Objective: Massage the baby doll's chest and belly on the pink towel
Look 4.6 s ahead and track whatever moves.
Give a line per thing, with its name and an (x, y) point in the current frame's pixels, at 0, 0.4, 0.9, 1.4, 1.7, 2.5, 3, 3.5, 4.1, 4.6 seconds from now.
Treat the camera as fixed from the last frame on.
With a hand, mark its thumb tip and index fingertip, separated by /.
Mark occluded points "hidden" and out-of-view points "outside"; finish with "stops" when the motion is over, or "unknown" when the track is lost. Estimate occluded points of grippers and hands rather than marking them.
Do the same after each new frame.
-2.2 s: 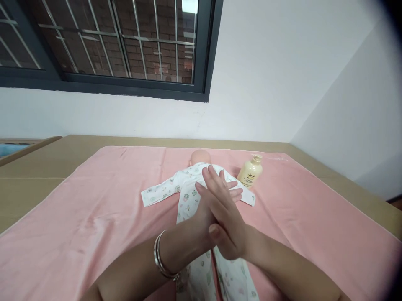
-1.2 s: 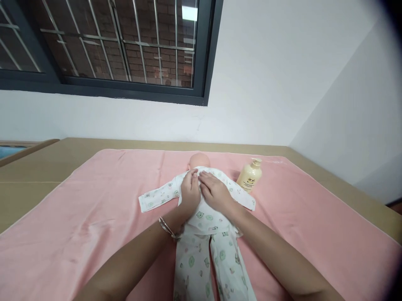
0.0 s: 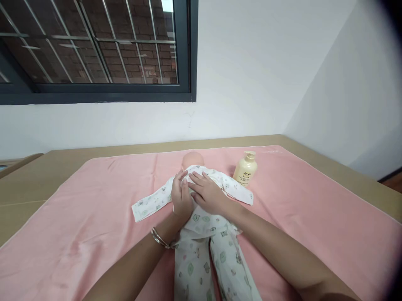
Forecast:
left hand: (184, 180)/(185, 173) (188, 180)/(189, 172) (192, 181)/(196, 176) (198, 187)/(196, 175) (196, 182)/(193, 173) (196, 185)/(193, 175) (194, 180)/(192, 172) (194, 181)/(191, 173) (194, 185)/(194, 175) (194, 189)/(194, 181)
right hand: (193, 192)/(186, 181) (195, 196)/(190, 181) (197, 187)/(194, 174) (204, 179)/(201, 170) (202, 182)/(200, 172) (204, 182)/(203, 171) (200, 181)/(201, 170) (201, 181)/(201, 170) (202, 187)/(199, 175) (202, 180)/(200, 169)

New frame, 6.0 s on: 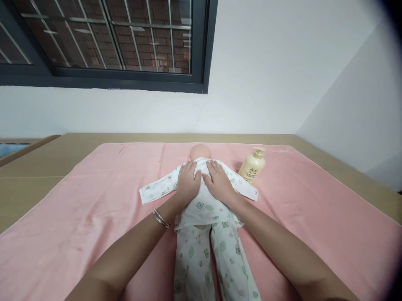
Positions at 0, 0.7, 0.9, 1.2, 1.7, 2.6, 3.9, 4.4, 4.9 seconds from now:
right hand: (204, 174)/(207, 162) (204, 174)/(207, 162) (204, 174)/(206, 162) (204, 174)/(206, 162) (204, 174)/(206, 162) (204, 180)/(203, 168) (208, 174)/(203, 170) (207, 174)/(208, 166) (207, 172)/(203, 160)

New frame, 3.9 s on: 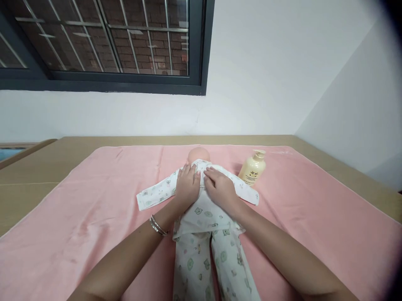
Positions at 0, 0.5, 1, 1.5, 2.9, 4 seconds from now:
left hand: (197, 172)/(196, 165) (198, 177)/(192, 167) (198, 179)/(192, 163) (194, 179)/(178, 164) (193, 173)/(184, 158) (239, 165)/(234, 164)
right hand: (207, 178)/(202, 174) (206, 179)/(207, 169) (206, 176)/(202, 164) (199, 184)/(195, 172) (215, 221)/(214, 225) (295, 152)/(283, 158)

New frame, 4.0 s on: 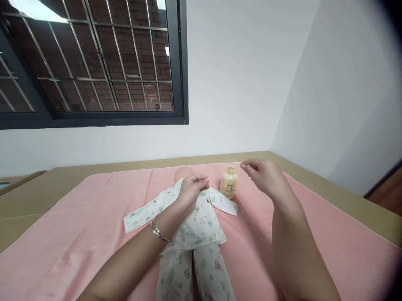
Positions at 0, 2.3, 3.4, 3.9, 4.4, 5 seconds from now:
right hand: (245, 165)/(240, 170) (166, 250)/(174, 200) (181, 202)/(178, 192) (180, 207)/(173, 195) (180, 204)/(175, 192) (187, 191)/(189, 182)

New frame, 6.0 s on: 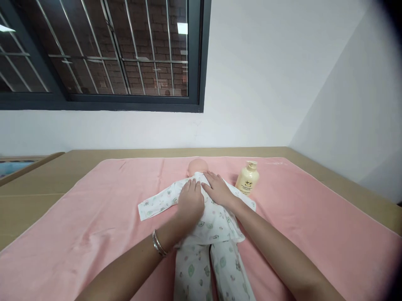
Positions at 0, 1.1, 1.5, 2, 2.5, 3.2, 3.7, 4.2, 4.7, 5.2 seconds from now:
left hand: (199, 192)/(200, 182) (199, 187)/(198, 177) (198, 186)/(198, 178) (197, 189)/(198, 182) (196, 180)/(193, 179) (195, 184)/(194, 178) (196, 185)/(196, 177) (198, 186)/(197, 178) (199, 181)/(200, 182) (197, 184)/(197, 177)
right hand: (203, 184)/(203, 173) (204, 184)/(205, 175) (204, 185)/(204, 175) (204, 184)/(205, 175) (203, 192)/(201, 183) (204, 186)/(205, 176) (206, 187)/(202, 175) (204, 184)/(203, 178) (204, 190)/(201, 182) (204, 186)/(203, 176)

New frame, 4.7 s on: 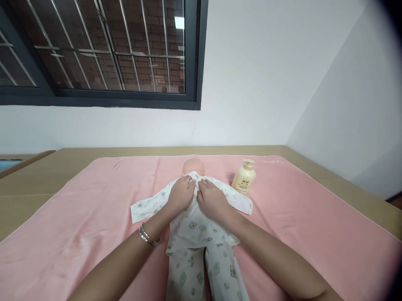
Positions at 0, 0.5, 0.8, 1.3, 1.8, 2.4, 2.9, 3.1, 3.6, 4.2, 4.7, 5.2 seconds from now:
left hand: (195, 181)/(196, 182) (194, 184)/(193, 176) (194, 185)/(193, 177) (192, 185)/(192, 178) (186, 185)/(187, 176) (185, 185)/(184, 174) (189, 184)/(191, 176) (202, 182)/(201, 175) (228, 153)/(235, 153) (214, 175)/(222, 174) (196, 178)/(205, 173) (168, 161)/(202, 158)
right hand: (200, 190)/(197, 181) (200, 186)/(199, 176) (200, 186)/(198, 177) (199, 187)/(200, 175) (195, 200)/(190, 185) (194, 196)/(190, 182) (193, 203)/(186, 189) (205, 210)/(189, 197) (245, 164)/(243, 155) (243, 166)/(241, 164) (235, 164)/(234, 158) (171, 231)/(183, 176)

